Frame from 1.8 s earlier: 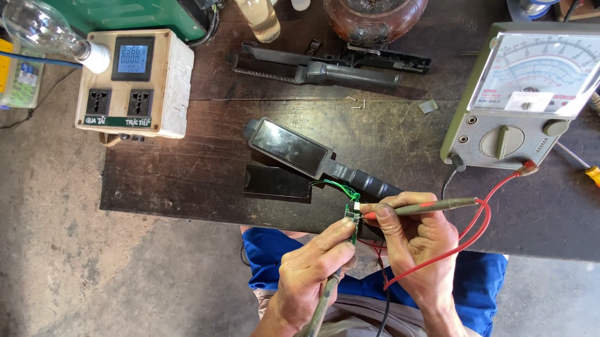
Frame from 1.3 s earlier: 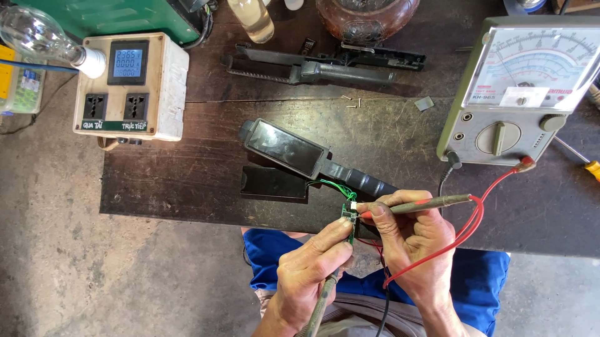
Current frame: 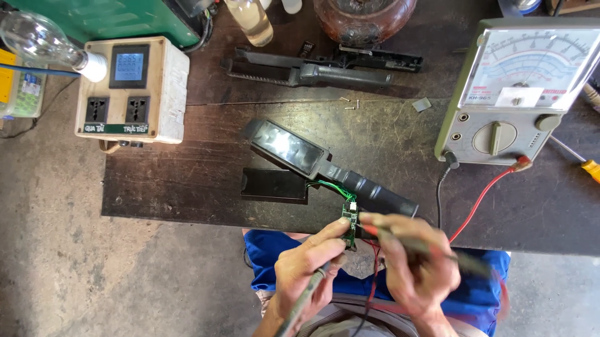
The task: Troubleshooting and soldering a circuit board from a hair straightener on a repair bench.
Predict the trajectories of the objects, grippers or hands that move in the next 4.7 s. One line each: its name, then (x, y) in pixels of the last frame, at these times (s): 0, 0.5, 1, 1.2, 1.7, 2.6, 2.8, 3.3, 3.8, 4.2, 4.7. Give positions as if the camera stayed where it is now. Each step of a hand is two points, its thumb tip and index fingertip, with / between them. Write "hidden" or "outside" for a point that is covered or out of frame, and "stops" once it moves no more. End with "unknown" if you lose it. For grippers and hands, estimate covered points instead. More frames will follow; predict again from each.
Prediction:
red-tipped multimeter probe: (424, 249) (366, 292) (360, 289) (361, 288) (361, 285) (360, 282) (361, 282) (361, 281) (361, 282) (361, 282) (361, 296)
black-tipped multimeter probe: (309, 288) (290, 275) (265, 270) (265, 265) (269, 249) (271, 238) (272, 236) (273, 235) (275, 230) (276, 229) (265, 259)
left hand: (342, 253)/(344, 244) (332, 245)/(342, 227) (328, 246)/(340, 227) (332, 240)/(345, 220) (335, 234)/(347, 218) (338, 228)/(348, 213) (339, 227)/(348, 214) (339, 226)/(348, 213) (342, 225)/(349, 213) (342, 225)/(350, 213) (321, 243)/(331, 229)
right hand: (387, 235)/(395, 232) (366, 280)/(353, 276) (357, 268)/(353, 257) (357, 266)/(355, 254) (358, 255)/(356, 248) (367, 260)/(353, 245) (368, 261)/(355, 245) (361, 259)/(354, 245) (358, 257)/(354, 247) (358, 257)/(354, 247) (348, 284)/(350, 272)

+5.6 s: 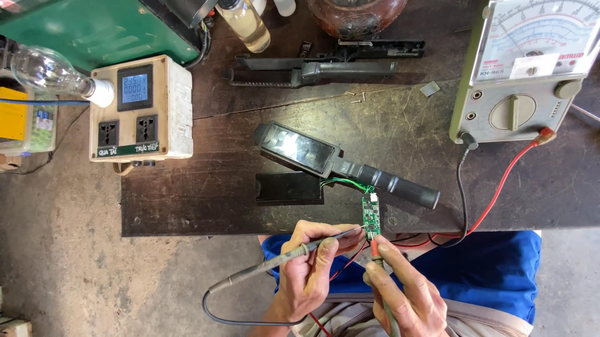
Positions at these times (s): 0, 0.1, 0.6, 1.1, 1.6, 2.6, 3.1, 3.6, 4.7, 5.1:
red-tipped multimeter probe: (384, 290) (383, 289) (379, 286) (379, 285) (379, 283) (377, 277) (376, 261) (443, 227) (417, 204) (414, 202)
black-tipped multimeter probe: (277, 261) (275, 259) (275, 253) (275, 250) (275, 246) (277, 243) (274, 242) (311, 295) (324, 298) (325, 298)
left hand: (334, 242)/(343, 233) (333, 241)/(342, 232) (335, 238)/(344, 229) (334, 234)/(345, 227) (335, 232)/(347, 225) (337, 230)/(351, 227) (337, 227)/(348, 229) (339, 269)/(343, 256) (347, 273)/(351, 256) (347, 277)/(351, 254)
right hand: (380, 274)/(372, 265) (381, 275)/(372, 263) (386, 268)/(367, 259) (379, 266)/(367, 257) (382, 268)/(366, 257) (377, 266)/(368, 255) (370, 253)/(372, 251) (404, 222)/(393, 221) (382, 215)/(381, 219) (380, 214)/(382, 219)

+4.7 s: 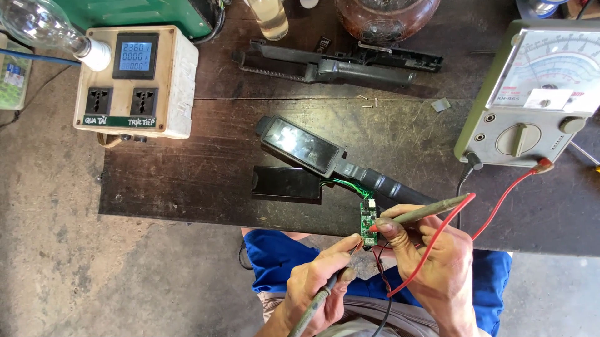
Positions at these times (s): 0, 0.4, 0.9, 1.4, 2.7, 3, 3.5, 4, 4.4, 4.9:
red-tipped multimeter probe: (420, 213) (418, 211) (412, 211) (412, 210) (412, 207) (410, 206) (410, 207) (409, 207) (407, 210) (439, 273)
black-tipped multimeter probe: (319, 298) (320, 298) (331, 300) (334, 301) (348, 300) (353, 299) (359, 299) (367, 298) (366, 297) (331, 296)
left hand: (344, 275)/(349, 258) (345, 279)/(350, 256) (347, 279)/(354, 263) (352, 282)/(355, 263) (354, 277)/(359, 264) (355, 276)/(361, 266) (366, 281)/(364, 266) (381, 283)/(372, 268) (381, 279)/(371, 265) (358, 272)/(358, 255)
right hand: (384, 220)/(382, 224) (383, 219)/(383, 224) (378, 221)/(377, 228) (380, 222)/(376, 229) (380, 221)/(379, 230) (384, 224)/(375, 224) (379, 220)/(377, 227) (379, 224)/(376, 225) (380, 225)/(375, 225) (396, 259)/(394, 241)

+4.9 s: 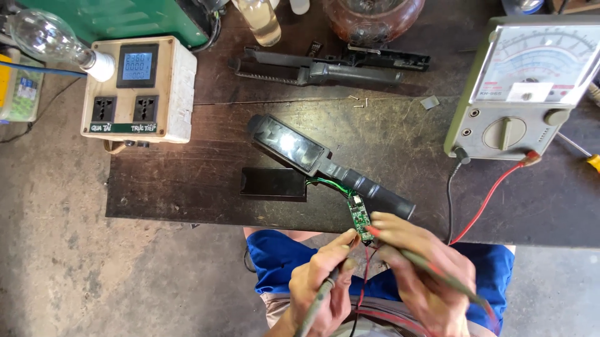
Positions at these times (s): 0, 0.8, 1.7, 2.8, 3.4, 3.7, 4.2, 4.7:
red-tipped multimeter probe: (427, 265) (388, 284) (379, 275) (378, 274) stops
black-tipped multimeter probe: (323, 290) (283, 264) (276, 241) (276, 238) (277, 235) (277, 235) (278, 235) (280, 231)
left hand: (349, 266)/(350, 250) (341, 241)/(346, 231) (338, 233)/(342, 225) (334, 230)/(338, 222) (333, 227)/(337, 221) (333, 228)/(337, 222) (335, 228)/(338, 221) (338, 225)/(338, 218)
right hand: (385, 252)/(383, 235) (367, 265)/(372, 258) (364, 260)/(365, 256) (365, 259)/(368, 256) (368, 256)/(371, 253) stops

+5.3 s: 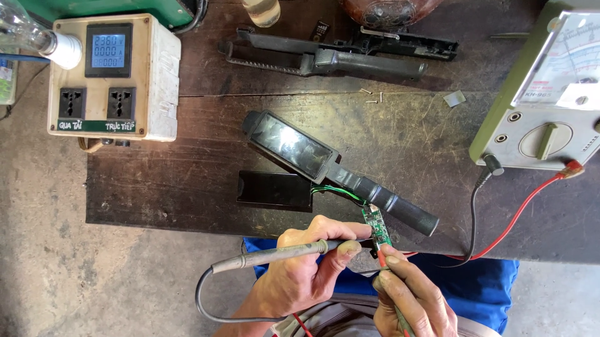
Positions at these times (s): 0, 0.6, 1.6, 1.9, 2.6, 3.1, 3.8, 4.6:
red-tipped multimeter probe: (392, 295) (394, 292) (392, 292) (391, 294) (391, 294) (417, 297) (448, 257) (427, 214)
black-tipped multimeter probe: (284, 253) (288, 249) (290, 251) (286, 249) (288, 246) (280, 270) (308, 315) (318, 323)
small green circuit board: (377, 227) (377, 228) (378, 228) (377, 228) (377, 228) (377, 228) (363, 230) (363, 230)
left hand: (352, 249)/(354, 239) (355, 245)/(359, 236) (358, 247)/(362, 238) (355, 246)/(359, 238) (355, 245)/(361, 237) (349, 253)/(352, 244) (330, 291)/(334, 277) (338, 297)/(335, 283)
right hand: (381, 275)/(385, 273) (382, 279)/(386, 276) (382, 278)/(384, 276) (382, 281)/(384, 275) (380, 279)/(383, 275) (400, 284)/(406, 277) (399, 252)/(397, 244) (386, 221)/(375, 235)

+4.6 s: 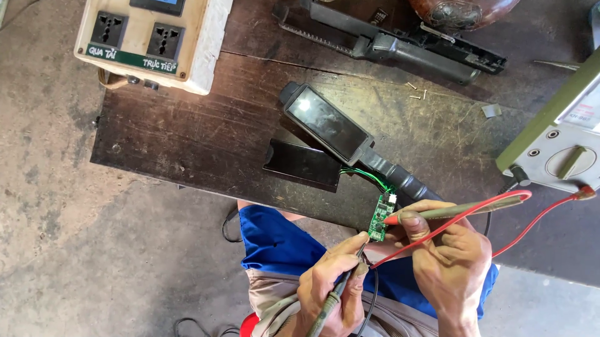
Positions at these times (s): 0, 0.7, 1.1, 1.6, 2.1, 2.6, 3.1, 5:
red-tipped multimeter probe: (450, 211) (444, 206) (444, 205) (443, 205) (443, 205) (442, 204) (442, 204) (427, 304)
black-tipped multimeter probe: (334, 295) (332, 295) (334, 294) (335, 292) (345, 291) (350, 290) (351, 290) (375, 306)
left hand: (359, 273)/(355, 261) (359, 271)/(353, 259) (361, 268)/(355, 259) (360, 268)/(356, 259) (360, 270)/(361, 259) (364, 272)/(363, 258) (369, 268)/(364, 256) (394, 294)/(395, 290)
right hand: (407, 212)/(393, 224) (404, 210)/(391, 220) (404, 210)/(391, 219) (404, 210)/(392, 220) (399, 209)/(392, 228) (397, 211)/(395, 231) (397, 211)/(393, 227) (421, 314)/(398, 303)

